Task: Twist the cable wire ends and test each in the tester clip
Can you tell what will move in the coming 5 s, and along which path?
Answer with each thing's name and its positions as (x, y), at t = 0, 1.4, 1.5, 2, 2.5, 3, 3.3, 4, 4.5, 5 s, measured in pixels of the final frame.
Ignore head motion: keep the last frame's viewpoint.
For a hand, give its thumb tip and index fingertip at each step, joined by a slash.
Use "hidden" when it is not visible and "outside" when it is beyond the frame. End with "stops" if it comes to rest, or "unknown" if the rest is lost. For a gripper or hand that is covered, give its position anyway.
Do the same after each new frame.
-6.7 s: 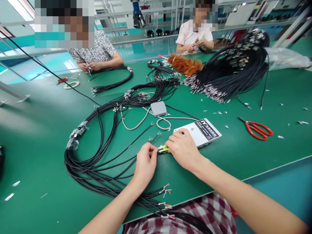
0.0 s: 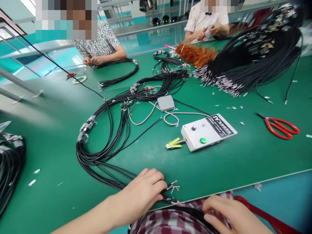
black cable with stripped ends: (112, 172) (117, 173) (117, 173) (117, 174) (117, 171) (119, 165) (119, 167) (115, 172) stops
left hand: (161, 191)/(164, 194) (174, 174)/(177, 182) (174, 173)/(177, 182) (171, 172)/(177, 172) (174, 175)/(176, 182) (173, 177)/(179, 184) (175, 181)/(178, 190) (172, 174)/(172, 169) (171, 167)/(168, 171) (170, 165)/(172, 171)
right hand: (207, 214)/(205, 219) (180, 171)/(178, 178) (179, 172)/(177, 179) (180, 170)/(177, 176) (184, 168)/(178, 174) (185, 171)/(179, 173) (183, 183)/(181, 181) (172, 173)/(172, 176) (172, 170)/(174, 176) (175, 167)/(178, 172)

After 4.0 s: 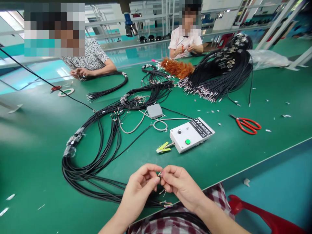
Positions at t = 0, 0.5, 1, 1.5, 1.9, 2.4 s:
left hand: (161, 176)/(162, 171) (161, 170)/(160, 174) (161, 168)/(163, 175) (153, 152)/(154, 157) (155, 151)/(156, 155) (156, 151)/(156, 155)
right hand: (161, 174)/(163, 178) (162, 173)/(164, 179) (165, 169)/(169, 174) (167, 146)/(167, 148) (167, 145)/(169, 149) (185, 146)/(181, 142)

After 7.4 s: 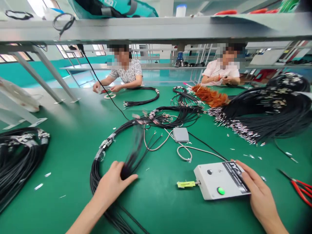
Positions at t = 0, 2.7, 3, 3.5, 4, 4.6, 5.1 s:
bundle of black cables: (99, 179) (104, 171) stops
black cable with stripped ends: hidden (129, 201) (133, 200) (135, 200) (134, 200) (130, 202) (130, 202)
left hand: (133, 171)/(126, 170) (185, 213)/(186, 221) (188, 215)/(191, 218) (189, 214)/(191, 230) (187, 212)/(191, 216) (184, 207)/(182, 216) (182, 211)/(185, 225)
right hand: (241, 172)/(235, 164) (206, 214)/(201, 208) (202, 213)/(198, 215) (201, 210)/(196, 211) (194, 205)/(191, 214) (187, 213)/(189, 225) (187, 214)/(188, 220)

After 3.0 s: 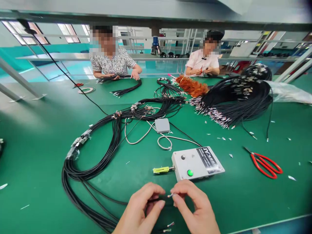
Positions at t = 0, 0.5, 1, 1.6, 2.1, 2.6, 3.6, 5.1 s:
black cable with stripped ends: (105, 196) (106, 196) (105, 196) (102, 199) (102, 199) (98, 198) (97, 199) hidden
left hand: (163, 200)/(166, 202) (163, 198)/(165, 212) (161, 197)/(166, 200) (159, 193)/(158, 202) (158, 197)/(161, 209) (149, 175)/(149, 184) (152, 169)/(153, 177) (122, 185)/(121, 182)
right hand: (174, 195)/(171, 198) (173, 193)/(169, 195) (166, 190)/(165, 198) (162, 198)/(163, 208) (161, 199)/(163, 204) (167, 173)/(164, 167) (164, 171)/(166, 171) (192, 210)/(184, 205)

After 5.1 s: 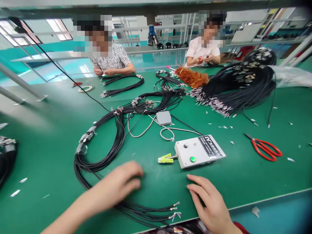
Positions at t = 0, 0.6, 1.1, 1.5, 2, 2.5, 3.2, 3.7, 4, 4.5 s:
black cable with stripped ends: hidden (113, 184) (112, 185) (112, 190) (113, 190) (112, 189) (112, 187) (111, 188) (112, 188) (110, 192)
left hand: (130, 173)/(129, 171) (161, 198)/(164, 199) (166, 185)/(169, 198) (164, 184)/(168, 190) (165, 182)/(167, 190) (165, 180)/(165, 187) (164, 177)/(160, 183) (160, 175)/(160, 171) (163, 175)/(162, 175) (159, 179)/(158, 182)
right hand: (195, 191)/(188, 188) (184, 190)/(180, 189) (177, 180)/(173, 179) (177, 180)/(172, 182) (170, 182)/(169, 185) (166, 176)/(165, 178) (161, 176)/(161, 173) (157, 176)/(157, 180) (161, 177)/(163, 187) (162, 181)/(161, 188)

